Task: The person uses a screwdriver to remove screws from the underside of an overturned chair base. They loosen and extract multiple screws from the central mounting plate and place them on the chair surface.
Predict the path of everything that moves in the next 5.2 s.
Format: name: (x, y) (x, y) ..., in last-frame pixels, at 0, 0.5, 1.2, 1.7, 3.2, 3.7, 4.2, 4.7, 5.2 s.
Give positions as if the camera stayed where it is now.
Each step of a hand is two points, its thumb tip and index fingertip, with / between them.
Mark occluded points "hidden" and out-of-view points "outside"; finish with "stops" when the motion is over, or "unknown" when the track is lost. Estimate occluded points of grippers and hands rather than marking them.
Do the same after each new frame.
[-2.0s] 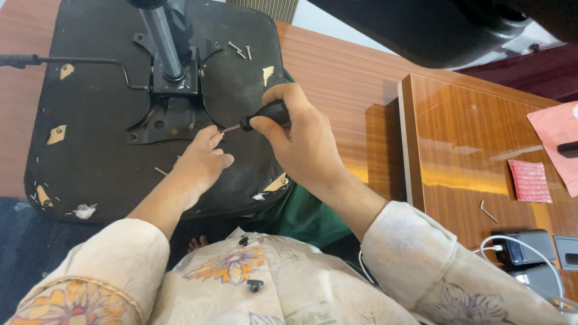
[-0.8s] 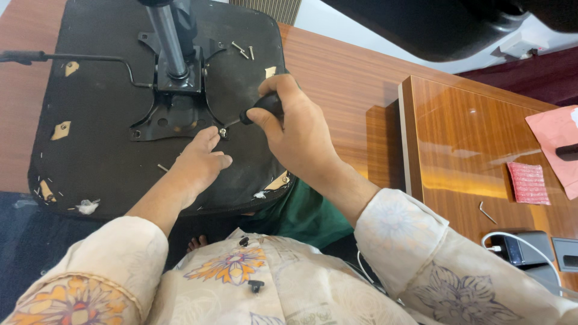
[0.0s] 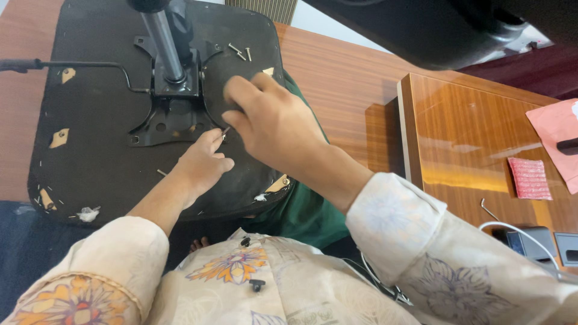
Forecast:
black-handled screwdriver: (235, 119) (213, 115) (207, 113) (202, 112) (211, 112) (208, 112) (206, 110) hidden hidden
left hand: (229, 165)/(218, 131) (237, 116)/(227, 104) (234, 133)/(217, 107) (230, 111)/(219, 101) (228, 130)/(217, 99) (231, 120)/(213, 96) (221, 108)/(218, 100) (219, 117)/(221, 106) (218, 129)/(218, 115)
right hand: (229, 116)/(233, 100) (211, 103)/(214, 87) (216, 121)/(201, 88) (201, 109)/(203, 78) (210, 111)/(206, 79) (215, 107)/(203, 80) (210, 116)/(205, 89) (199, 115)/(191, 81) (200, 116)/(188, 84)

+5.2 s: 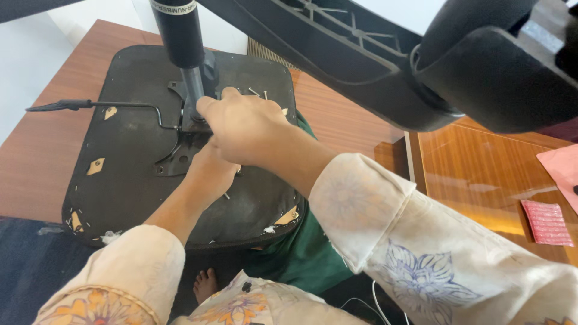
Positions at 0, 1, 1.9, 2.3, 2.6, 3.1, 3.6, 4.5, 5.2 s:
black-handled screwdriver: hidden (231, 156) (240, 141) (237, 144) (237, 143) (234, 146) (237, 142) stops
left hand: (236, 156)/(237, 144) (246, 159)/(236, 141) (236, 199)/(226, 164) (237, 197)/(229, 163) (236, 197)/(229, 164) (233, 200)/(229, 166) stops
right hand: (223, 145)/(215, 118) (226, 144)/(230, 119) (237, 131)/(238, 111) (237, 134)/(228, 113) (244, 138)/(231, 115) (243, 139)/(225, 122) (250, 135)/(232, 113) (246, 146)/(234, 122) (241, 133)/(242, 110)

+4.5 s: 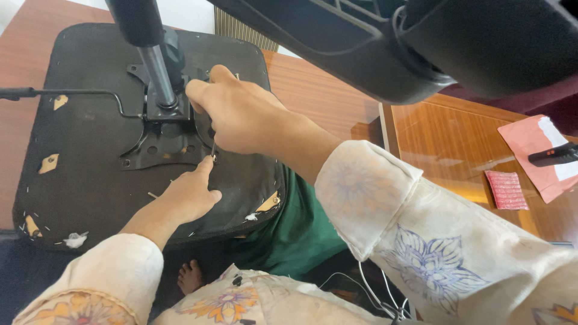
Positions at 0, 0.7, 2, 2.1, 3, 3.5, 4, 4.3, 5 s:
right hand: (221, 134)/(206, 109) (216, 120)/(215, 95) (224, 126)/(213, 102) (217, 125)/(211, 99) (220, 127)/(209, 97) (220, 131)/(206, 108) (212, 129)/(202, 115) (211, 128)/(201, 108) (218, 142)/(196, 117)

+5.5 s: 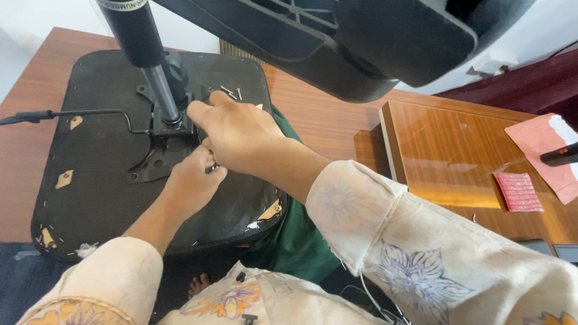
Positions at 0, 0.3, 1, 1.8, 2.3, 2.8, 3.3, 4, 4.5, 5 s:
black-handled screwdriver: (210, 153) (212, 141) (214, 149) (217, 147) (218, 146) (214, 146) (210, 145) (212, 145) (213, 149) (208, 147)
left hand: (223, 169)/(216, 144) (226, 146)/(215, 129) (225, 146)/(225, 131) (219, 189)/(208, 159) (202, 216)/(201, 182) (202, 217)/(202, 184) (203, 220)/(201, 184) (231, 145)/(214, 131) (231, 146)/(224, 129) (224, 146)/(225, 145)
right hand: (211, 147)/(201, 123) (217, 148)/(211, 125) (213, 141)/(212, 125) (221, 146)/(213, 126) (221, 138)/(216, 123) (210, 137)/(207, 122) (206, 135)/(205, 118) (215, 143)/(218, 112) (214, 143)/(234, 121) (206, 133)/(222, 123)

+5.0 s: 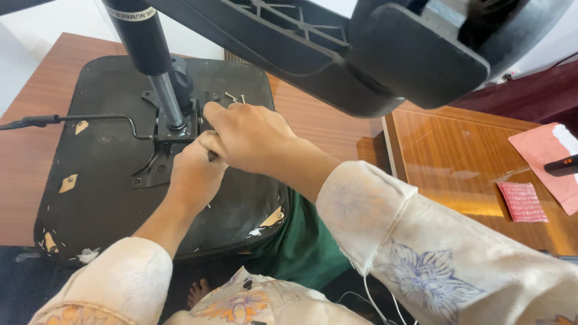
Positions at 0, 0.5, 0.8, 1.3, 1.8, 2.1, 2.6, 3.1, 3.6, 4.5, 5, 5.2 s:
left hand: (228, 153)/(229, 151) (232, 153)/(227, 142) (226, 153)/(225, 138) (225, 152)/(227, 135) (230, 152)/(227, 139) (232, 153)/(224, 131) (233, 153)/(222, 130) (234, 155)/(225, 135) (234, 156)/(226, 140) (234, 160)/(223, 135) (230, 166)/(220, 135) (231, 166)/(222, 134)
right hand: (211, 140)/(226, 131) (215, 139)/(222, 130) (211, 144)/(210, 125) (211, 145)/(219, 130) (209, 140)/(217, 125) (220, 148)/(217, 136) (206, 136)/(210, 127) (211, 137)/(218, 120) (221, 145)/(223, 126) (226, 151)/(220, 125) (223, 148)/(217, 125) (223, 146)/(219, 126)

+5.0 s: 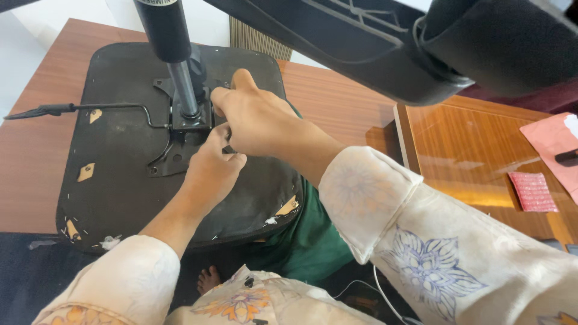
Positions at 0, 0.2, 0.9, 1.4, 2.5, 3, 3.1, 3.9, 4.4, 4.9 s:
left hand: (240, 155)/(229, 124) (241, 155)/(231, 123) (244, 152)/(233, 130) (233, 157)/(219, 127) (240, 156)/(225, 130) (241, 161)/(225, 127) (241, 161)/(227, 127) (257, 156)/(248, 131) (260, 155)/(247, 129) (254, 159)/(244, 128)
right hand: (234, 136)/(227, 113) (234, 134)/(230, 114) (219, 134)/(226, 115) (214, 136)/(208, 113) (227, 141)/(214, 120) (238, 139)/(226, 122) (227, 138)/(218, 120) (250, 146)/(244, 121) (246, 147)/(237, 125) (244, 142)/(242, 114)

